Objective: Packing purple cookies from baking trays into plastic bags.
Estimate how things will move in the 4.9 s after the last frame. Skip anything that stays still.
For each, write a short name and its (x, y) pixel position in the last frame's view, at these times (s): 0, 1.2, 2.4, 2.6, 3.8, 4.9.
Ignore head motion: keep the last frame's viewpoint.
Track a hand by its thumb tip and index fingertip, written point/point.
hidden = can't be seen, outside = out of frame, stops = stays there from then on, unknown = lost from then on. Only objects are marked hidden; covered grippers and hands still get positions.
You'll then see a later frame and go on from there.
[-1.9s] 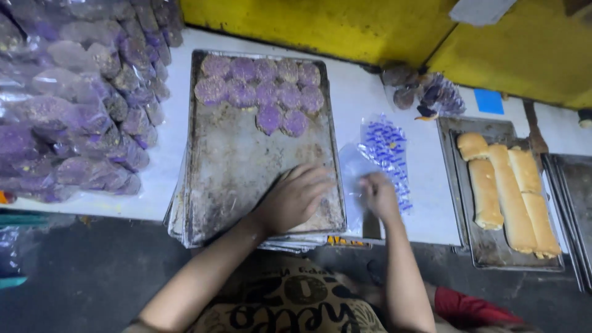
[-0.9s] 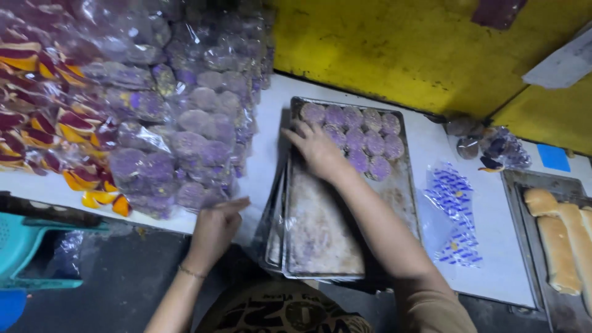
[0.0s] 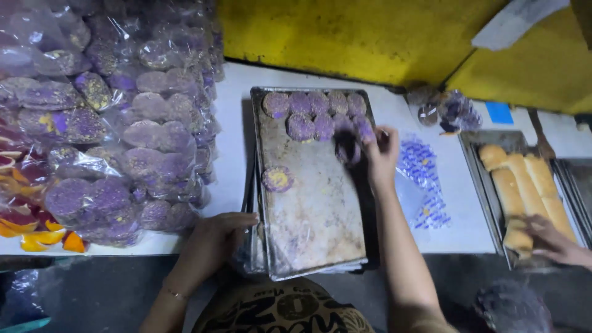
clear plastic bag: (254, 245) (292, 244) (323, 236) (319, 230) (283, 210) (153, 206)
stack of purple cookies: (352, 141) (282, 178) (317, 234) (316, 230) (282, 212) (158, 215)
pair of purple cookies: hidden (321, 137) (303, 123) (322, 111) (284, 167) (148, 199)
left hand: (228, 238)/(255, 224) (272, 237)/(280, 215) (301, 252)/(321, 208) (302, 243)/(309, 200) (267, 194)/(279, 157) (169, 242)/(183, 227)
right hand: (370, 139)/(376, 131) (287, 200)/(275, 169) (325, 135)/(288, 132) (332, 125)/(310, 97) (289, 195)/(295, 140) (156, 197)/(146, 182)

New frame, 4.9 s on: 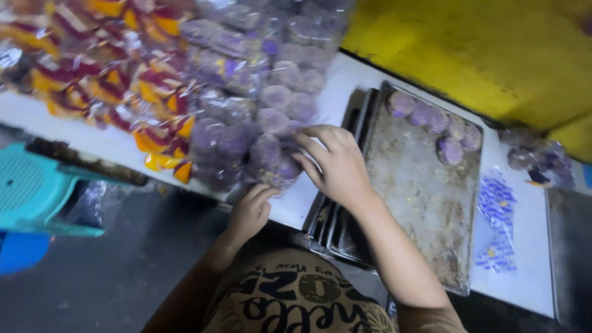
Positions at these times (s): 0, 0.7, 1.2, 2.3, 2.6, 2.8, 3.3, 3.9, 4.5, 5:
clear plastic bag: hidden (467, 233) (525, 246) (368, 228) (375, 234) (387, 238) (415, 255) (400, 237) (380, 217) (415, 227)
stack of purple cookies: hidden hidden hidden (476, 135) (491, 128) (469, 129) (471, 121) (419, 142) (396, 187) (425, 191)
left hand: (264, 198)/(280, 189) (434, 232)/(445, 239) (508, 234)/(509, 232) (337, 198)/(354, 197) (351, 208)/(363, 205) (361, 216)/(379, 212) (386, 232)/(398, 220) (370, 215)/(387, 200) (374, 180)/(385, 167) (446, 200)/(465, 178)
right hand: (297, 155)/(294, 139) (455, 244)/(456, 245) (532, 264)/(521, 215) (420, 146)/(449, 140) (489, 129)/(492, 127) (474, 136)/(471, 126) (456, 133)/(482, 104) (407, 157)/(433, 124) (390, 202)/(384, 173) (421, 190)/(405, 182)

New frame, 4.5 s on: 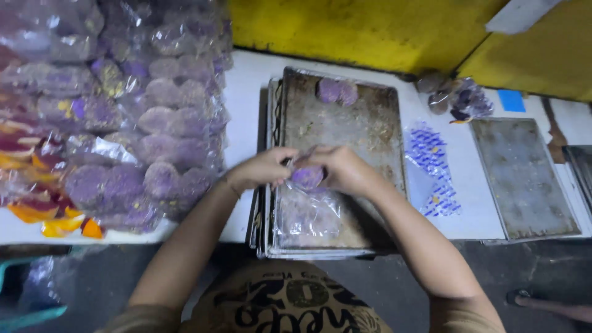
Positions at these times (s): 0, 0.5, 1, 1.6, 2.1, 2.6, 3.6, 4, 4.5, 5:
clear plastic bag: (308, 208) (335, 210) (353, 166) (350, 165) (329, 165) (307, 122) hidden hidden hidden hidden
stained metal baking tray: (340, 157) (340, 157) (340, 157) (340, 157) (340, 157) (340, 157) (340, 157) (339, 168) (384, 167) (529, 216)
stack of purple cookies: (308, 176) (329, 174) (356, 171) (355, 172) (333, 170) (307, 128) hidden hidden hidden hidden
pair of purple cookies: (337, 92) (337, 92) (341, 77) (333, 89) (340, 109) (302, 119) hidden hidden hidden hidden
left hand: (289, 175)/(301, 157) (350, 176)/(364, 148) (345, 173)/(345, 136) (343, 164)/(342, 129) (320, 145)/(320, 117) (283, 102)/(298, 105) outside outside (428, 154)/(430, 146) (408, 221)/(404, 207)
right hand: (310, 191)/(295, 166) (334, 171)/(317, 168) (338, 82)/(335, 66) (332, 103)/(317, 82) (340, 121)/(345, 75) (321, 117)/(325, 99) (346, 268)/(333, 271) (345, 259)/(325, 271) (411, 229)/(412, 221) (568, 271)/(585, 281)

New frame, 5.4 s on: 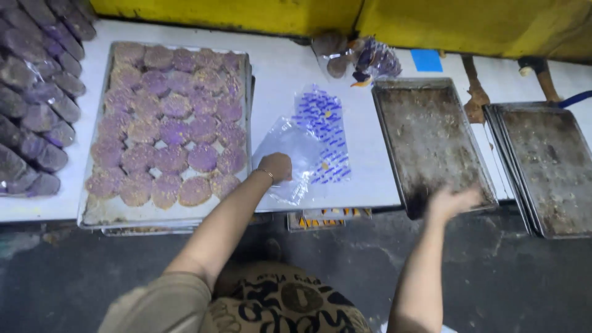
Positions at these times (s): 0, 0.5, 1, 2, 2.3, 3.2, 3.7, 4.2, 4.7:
clear plastic bag: (289, 171) (196, 197) (33, 269) (124, 242) (148, 249) (34, 256) (43, 228) (54, 209) (23, 204)
stained metal baking tray: (432, 143) (418, 138) stops
stack of purple cookies: hidden hidden hidden (223, 180) (220, 187) (139, 178) (81, 180) (62, 196) (34, 196)
left hand: (289, 178)/(286, 176) (193, 215)/(190, 191) outside (76, 247)/(97, 238) (108, 253)/(127, 244) outside/(21, 242) (12, 227)/(46, 215) (38, 194)/(64, 162) outside/(4, 159)
right hand: (454, 181)/(479, 190) (209, 188)/(206, 186) (46, 244)/(55, 254) (220, 197)/(217, 175) (221, 199)/(218, 182) (154, 194)/(137, 163) (90, 200)/(80, 161) (84, 196)/(49, 184) (30, 221)/(30, 210)

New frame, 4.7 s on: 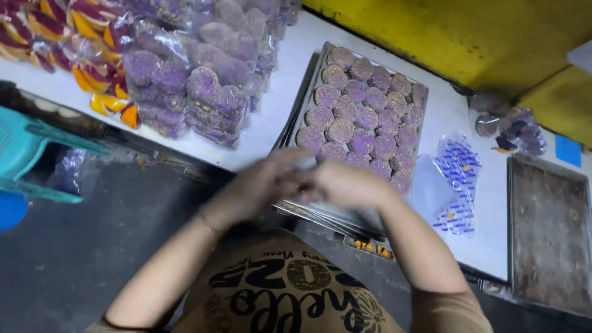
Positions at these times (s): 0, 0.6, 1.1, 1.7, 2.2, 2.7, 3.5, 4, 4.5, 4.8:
clear plastic bag: (301, 190) (307, 176) (282, 147) (310, 46) hidden hidden hidden hidden hidden hidden
clear plastic bag: hidden hidden hidden hidden hidden (424, 192) (364, 249) (246, 197) (274, 207) (289, 216)
stack of purple cookies: (289, 179) (300, 180) (279, 154) (306, 52) hidden hidden hidden hidden hidden hidden
pair of purple cookies: (314, 130) (320, 122) (289, 139) (313, 41) hidden hidden hidden hidden hidden hidden
stack of purple cookies: hidden hidden hidden hidden hidden hidden hidden hidden (401, 185) (384, 175)
left hand: (294, 189)/(312, 154) (288, 181)/(313, 145) (270, 143)/(298, 116) (312, 31)/(315, 33) unknown
right hand: (290, 201)/(283, 189) (310, 128)/(318, 106) (308, 168)/(283, 143) (330, 50)/(326, 38) (347, 209)/(343, 203) (407, 211)/(409, 206) (370, 230)/(370, 229) (310, 191)/(305, 177) (392, 189)/(401, 174) (378, 187)/(389, 166)

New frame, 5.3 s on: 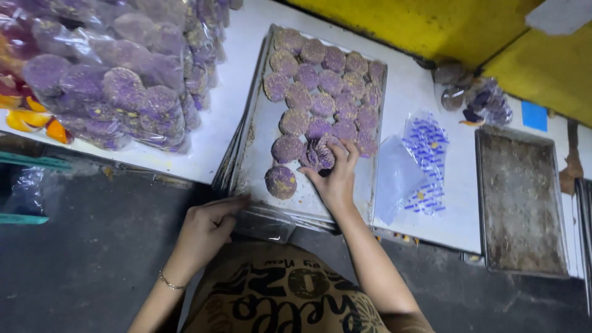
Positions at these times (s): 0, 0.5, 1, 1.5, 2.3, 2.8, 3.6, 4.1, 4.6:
clear plastic bag: (264, 225) (239, 224) (248, 190) (248, 193) (259, 196) (263, 196) (259, 187) (256, 178) (246, 178)
stack of purple cookies: (321, 154) (282, 182) (267, 161) (272, 161) (269, 158) (266, 169) (255, 174) (245, 179) (245, 180)
pair of purple cookies: (290, 135) (290, 135) (290, 135) (290, 135) (290, 135) (290, 135) (290, 135) (289, 110) (247, 150)
left hand: (231, 215)/(248, 203) (221, 209)/(236, 194) (240, 172)/(257, 158) (239, 178)/(253, 158) (262, 179)/(260, 160) (250, 182)/(258, 161) (228, 180)/(263, 166) (228, 186)/(267, 156) (235, 167)/(245, 128)
right hand: (304, 168)/(327, 144) (274, 194)/(295, 172) (260, 183)/(277, 144) (256, 175)/(292, 152) (267, 181)/(274, 147) (273, 185)/(259, 155) (250, 192)/(242, 187) (269, 145)/(284, 116) (255, 170)/(255, 132)

